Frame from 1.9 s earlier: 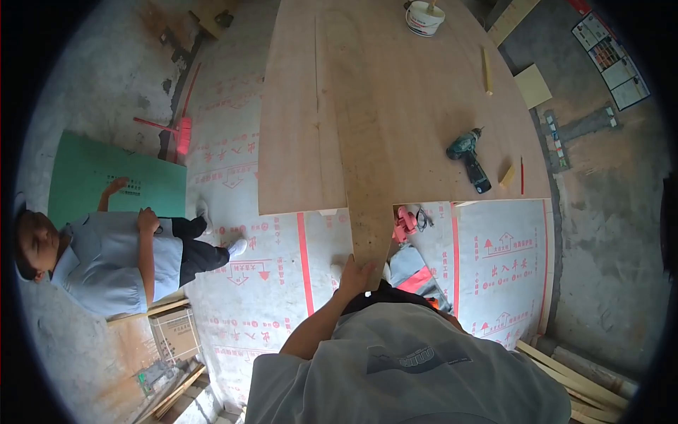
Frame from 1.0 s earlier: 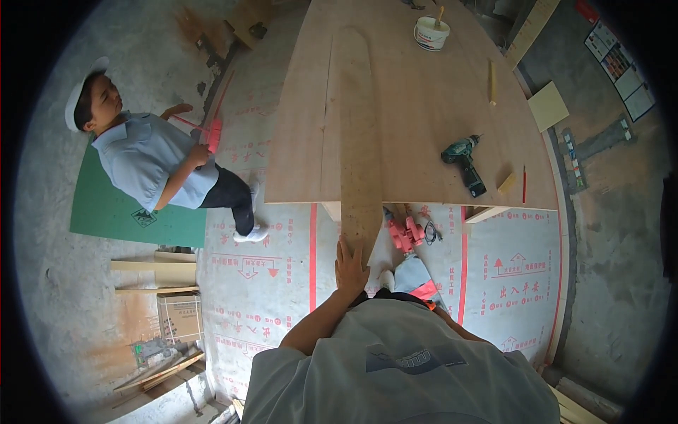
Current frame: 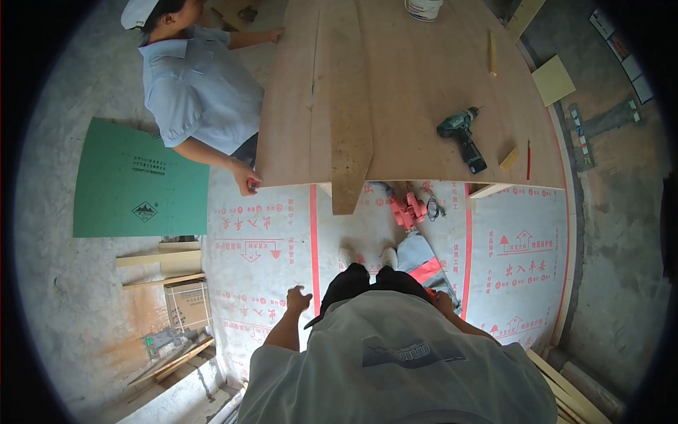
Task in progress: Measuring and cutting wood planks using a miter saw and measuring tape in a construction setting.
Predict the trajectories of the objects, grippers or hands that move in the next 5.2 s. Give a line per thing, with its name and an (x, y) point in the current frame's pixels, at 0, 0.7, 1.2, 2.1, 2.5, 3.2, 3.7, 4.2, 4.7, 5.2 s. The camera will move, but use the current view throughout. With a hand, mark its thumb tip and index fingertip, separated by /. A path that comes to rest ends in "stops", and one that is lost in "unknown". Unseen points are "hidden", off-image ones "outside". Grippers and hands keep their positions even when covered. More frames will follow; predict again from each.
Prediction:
red carpenter pencil: hidden hidden hidden hidden (430, 363) (409, 333) (391, 334) (376, 335) (363, 336) (339, 331)
left hand: (310, 295)/(300, 285) (309, 262)/(308, 253) (299, 277)/(297, 270) (306, 258)/(303, 252) (321, 193)/(315, 184) (325, 76)/(316, 73) (335, 51)/(326, 54) (339, 91)/(334, 89) (291, 252)/(286, 252) (254, 265)/(257, 257)
right hand: (434, 294)/(433, 296) (406, 329)/(407, 331) (392, 350)/(392, 353) (390, 367)/(392, 370) (416, 370)/(417, 372) (399, 329)/(397, 330) (365, 353)/(358, 356) (369, 316)/(369, 318) (362, 318)/(362, 321) (334, 309)/(334, 312)

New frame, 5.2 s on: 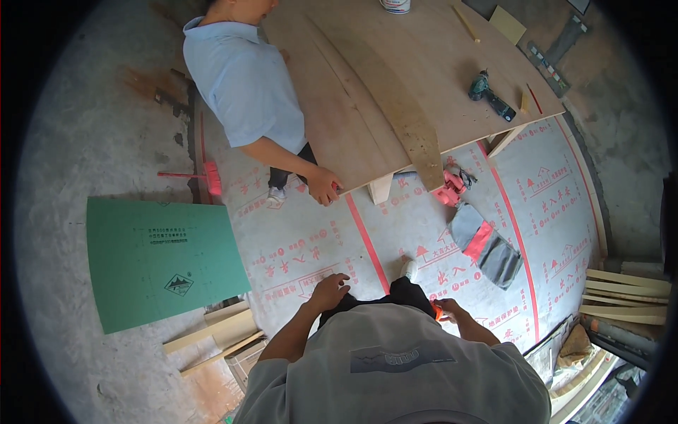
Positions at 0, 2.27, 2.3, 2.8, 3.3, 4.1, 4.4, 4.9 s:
red carpenter pencil: (445, 319) (455, 127) (455, 127) (455, 126) (454, 127) (451, 124) (452, 126) (483, 163)
left hand: (348, 288)/(346, 279) (365, 125)/(356, 119) (365, 125)/(357, 119) (345, 129)/(338, 124) (345, 106)/(341, 105) (330, 54)/(321, 53) (387, 169)/(388, 164) (339, 219)/(339, 205)
right hand: (432, 300)/(431, 305) (448, 118)/(455, 109) (448, 118)/(455, 109) (449, 118)/(456, 111) (448, 118)/(455, 112) (446, 116)/(452, 110) (446, 117)/(453, 111) (478, 151)/(487, 146)

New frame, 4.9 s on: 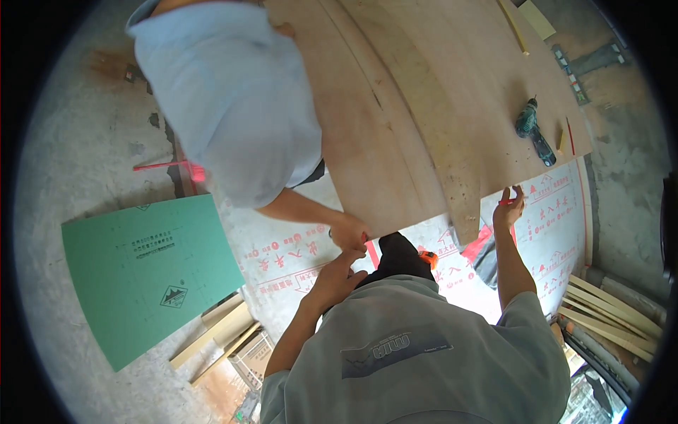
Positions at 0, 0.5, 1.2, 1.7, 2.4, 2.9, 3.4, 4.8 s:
red carpenter pencil: (509, 201) (413, 281) hidden hidden (244, 151) hidden hidden hidden
left hand: (365, 276)/(363, 256) (279, 326)/(272, 313) (212, 305)/(210, 302) (203, 272)/(205, 271) (153, 162)/(154, 162) (162, 93)/(162, 96) (184, 52)/(186, 53) (166, 22)/(166, 24)
right hand: (506, 188)/(516, 184) (405, 275)/(407, 277) (275, 226)/(288, 225) (257, 183)/(264, 184) (239, 145)/(244, 148) (227, 79)/(231, 85) (206, 145)/(210, 151) outside

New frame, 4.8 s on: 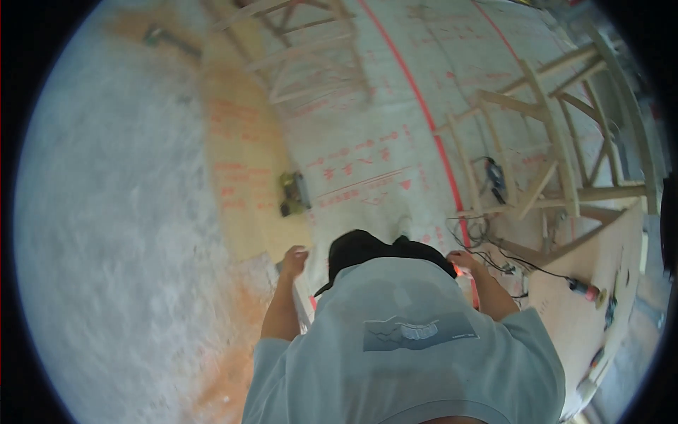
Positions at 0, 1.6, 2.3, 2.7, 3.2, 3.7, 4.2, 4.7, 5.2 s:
red carpenter pencil: hidden hidden (545, 60) (595, 53) (623, 90) (643, 141) (662, 206) hidden hidden
orange tape measure: (458, 270) hidden hidden hidden (594, 86) (615, 119) (630, 141) (639, 149) (646, 136)
left hand: (306, 253)/(303, 249) (466, 26)/(465, 27) (529, 19)/(528, 21) (597, 46)/(595, 54) (628, 90)/(622, 90) (639, 126)/(635, 127) (655, 157)/(652, 152) unknown
right hand: (446, 260)/(444, 261) (417, 133)/(422, 132) (544, 54)/(543, 62) (598, 48)/(593, 53) (623, 85)/(620, 85) (644, 136)/(643, 138) (664, 211)/(663, 208) unknown

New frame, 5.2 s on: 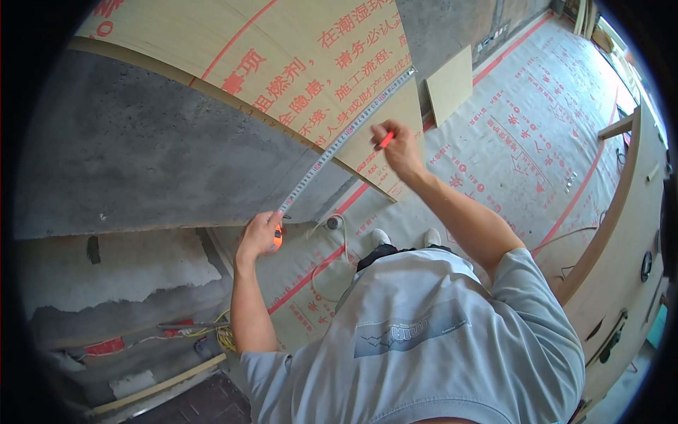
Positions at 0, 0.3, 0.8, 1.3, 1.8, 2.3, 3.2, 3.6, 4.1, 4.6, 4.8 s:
long pale board with red print: (222, 37) (222, 37) outside outside (113, 55) (175, 90) outside outside outside outside outside
red carpenter pencil: (386, 140) (428, 74) (404, 39) (439, 71) (478, 160) (411, 257) outside outside outside outside outside
orange tape measure: (278, 235) (276, 230) (332, 244) (357, 205) (348, 210) (313, 217) (396, 335) (419, 398) outside outside (384, 419)
left hand: (280, 212)/(276, 225) (278, 206)/(274, 220) (343, 230)/(342, 230) (345, 184)/(342, 176) (292, 145)/(299, 138) (305, 155)/(317, 156) (419, 341)/(438, 326) (445, 417)/(442, 402) outside outside outside/(397, 420)
right hand: (373, 126)/(372, 133) (414, 58)/(420, 56) (384, 26)/(393, 16) (423, 51)/(428, 34) (440, 155)/(439, 130) (372, 253)/(377, 219) outside outside outside outside outside

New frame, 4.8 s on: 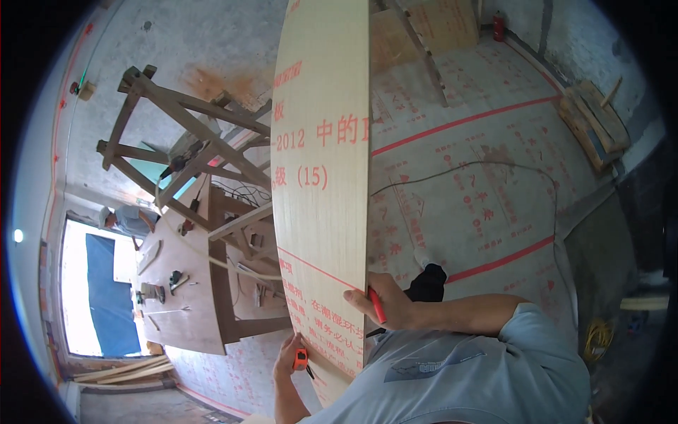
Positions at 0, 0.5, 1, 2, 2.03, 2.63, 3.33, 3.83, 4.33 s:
long pale board with red print: (321, 217) (329, 184) (322, 147) (262, 139) (260, 138) (235, 151) (227, 171) (238, 184) (255, 199)
red carpenter pencil: (376, 303) (352, 179) (338, 114) (253, 109) (250, 110) (220, 128) (206, 164) (219, 174) (241, 183)
orange tape measure: (301, 358) (362, 313) (385, 236) (317, 135) (313, 134) (265, 132) (238, 161) (245, 177) (267, 189)
left hand: (297, 332)/(305, 332) (357, 289)/(370, 299) (373, 221)/(387, 226) (307, 137)/(316, 134) (304, 136)/(313, 133) (258, 136)/(265, 136) (232, 167)/(240, 167) (242, 183)/(247, 183) (264, 195)/(269, 196)
right hand: (346, 293)/(348, 291) (338, 175)/(342, 182) (328, 113)/(334, 120) (248, 111)/(255, 111) (246, 112)/(253, 112) (217, 132)/(222, 132) (207, 167)/(210, 166) (220, 177)/(223, 176) (242, 185)/(245, 184)

